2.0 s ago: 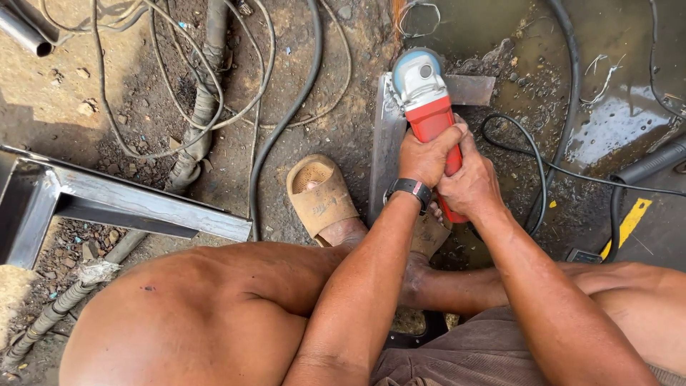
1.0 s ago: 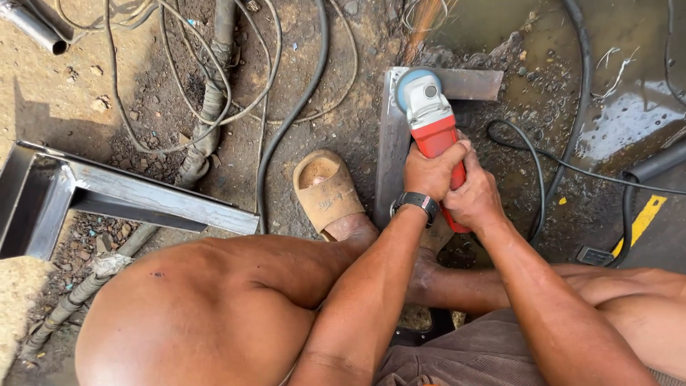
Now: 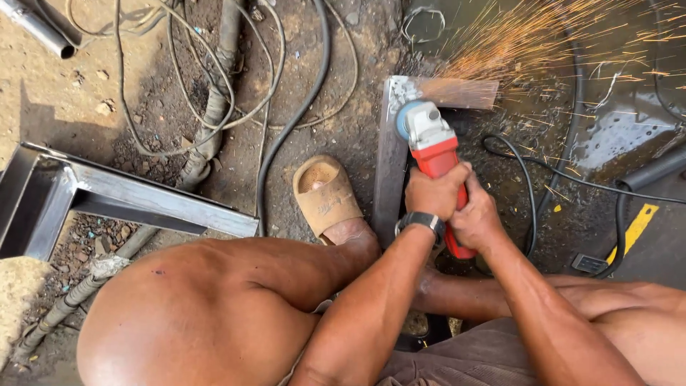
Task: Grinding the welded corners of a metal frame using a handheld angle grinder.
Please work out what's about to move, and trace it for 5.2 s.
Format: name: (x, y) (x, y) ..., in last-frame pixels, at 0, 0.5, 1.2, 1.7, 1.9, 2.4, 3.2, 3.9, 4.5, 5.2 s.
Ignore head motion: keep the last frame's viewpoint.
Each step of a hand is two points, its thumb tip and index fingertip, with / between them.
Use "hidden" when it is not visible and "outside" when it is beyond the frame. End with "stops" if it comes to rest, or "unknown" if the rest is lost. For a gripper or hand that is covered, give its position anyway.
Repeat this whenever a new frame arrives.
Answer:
red angle grinder: (437, 160) (434, 152) (434, 148) (440, 147) (434, 145) (459, 158) (442, 148) (440, 145) (441, 133) (441, 131)
left hand: (473, 171)/(439, 172) (469, 164)/(440, 167) (469, 163)/(441, 166) (472, 161)/(445, 164) (471, 159)/(446, 162) (489, 174)/(467, 169) (480, 156)/(454, 150) (478, 151)/(454, 147) (477, 142)/(451, 138) (476, 140)/(452, 137)
right hand: (439, 207)/(453, 173) (437, 199)/(451, 163) (437, 198)/(452, 162) (441, 195)/(456, 162) (437, 192)/(452, 160) (453, 201)/(479, 168) (443, 192)/(464, 148) (443, 192)/(462, 145) (442, 181)/(461, 135) (442, 176)/(462, 130)

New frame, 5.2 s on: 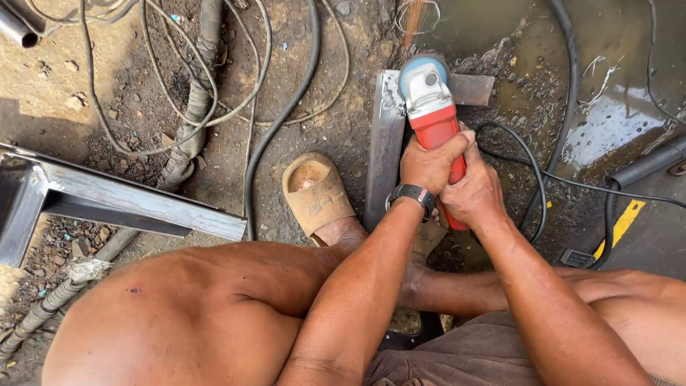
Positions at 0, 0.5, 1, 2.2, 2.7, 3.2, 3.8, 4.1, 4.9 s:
red angle grinder: (436, 129) (436, 166) (435, 165) (435, 128) (495, 123) outside outside outside (558, 181)
L-shaped welded metal frame piece: (386, 137) (386, 137) (386, 137) (386, 137) (386, 137) (377, 133) (388, 147) (440, 119) (385, 113)
left hand: (473, 139)/(447, 135) (473, 173)/(437, 176) (471, 173)/(427, 177) (478, 141)/(441, 146) (453, 135)/(433, 136) (399, 176)/(358, 164) (405, 174)/(365, 166) (447, 186)/(414, 171) (399, 182)/(372, 179)
right hand: (437, 176)/(459, 127) (441, 212)/(455, 174) (437, 211)/(450, 173) (439, 177)/(455, 137) (479, 145)/(497, 124) outside outside outside (522, 215)/(567, 169)

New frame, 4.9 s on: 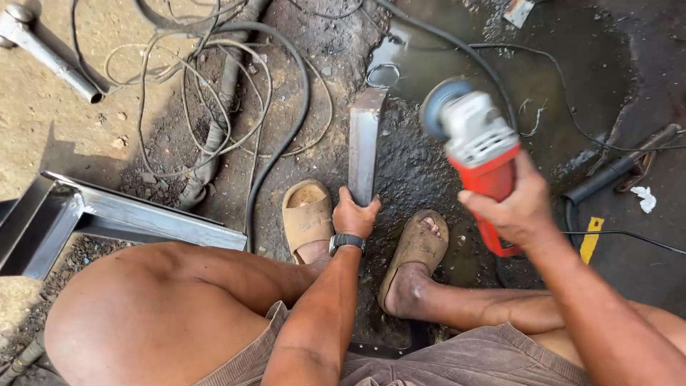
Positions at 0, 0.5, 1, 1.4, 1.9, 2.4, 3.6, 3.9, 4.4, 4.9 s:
red angle grinder: (488, 172) (439, 178) (434, 184) (442, 184) (450, 187) (445, 184) (436, 191) (431, 187) (490, 119) (473, 110)
L-shaped welded metal frame piece: (363, 145) (385, 157) (380, 162) (380, 162) (378, 159) (381, 163) (369, 160) (371, 161) (376, 154) (367, 159)
left hand: (378, 199)/(356, 199) (390, 205)/(369, 202) (390, 205)/(369, 204) (388, 203)/(367, 203) (387, 203)/(365, 203) (390, 206)/(369, 204) (383, 204)/(361, 202) (385, 204)/(363, 204) (384, 202)/(362, 206) (381, 201)/(359, 208)
right hand: (466, 200)/(494, 164) (421, 198)/(450, 169) (421, 203)/(445, 172) (425, 203)/(450, 176) (432, 202)/(460, 181) (428, 203)/(453, 177) (420, 206)/(443, 181) (418, 207)/(438, 180) (479, 123)/(475, 109) (452, 104)/(441, 93)

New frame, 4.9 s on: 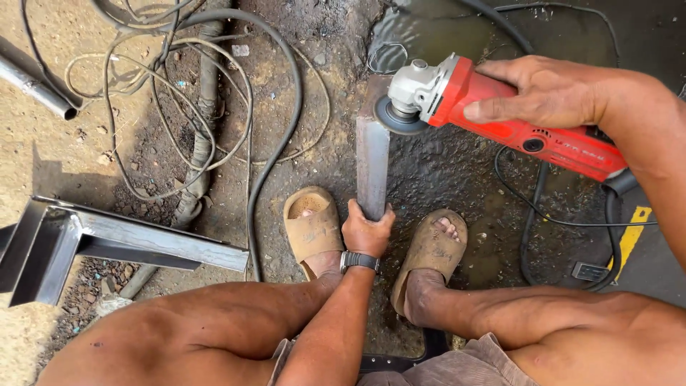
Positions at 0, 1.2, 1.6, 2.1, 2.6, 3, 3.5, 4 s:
red angle grinder: (498, 113) (483, 94) (493, 104) (497, 158) (499, 142) (513, 126) (501, 90) (516, 101)
L-shaped welded metal frame piece: (372, 158) (382, 156) (386, 156) (390, 157) (394, 156) (391, 154) (396, 160) (386, 157)
right hand: (471, 111)/(456, 87) (451, 102)/(452, 70) (460, 130)/(489, 94) (472, 198)/(485, 111) (469, 177)/(494, 113) (487, 122)/(504, 126) (465, 96)/(476, 101) (490, 103)/(499, 87)

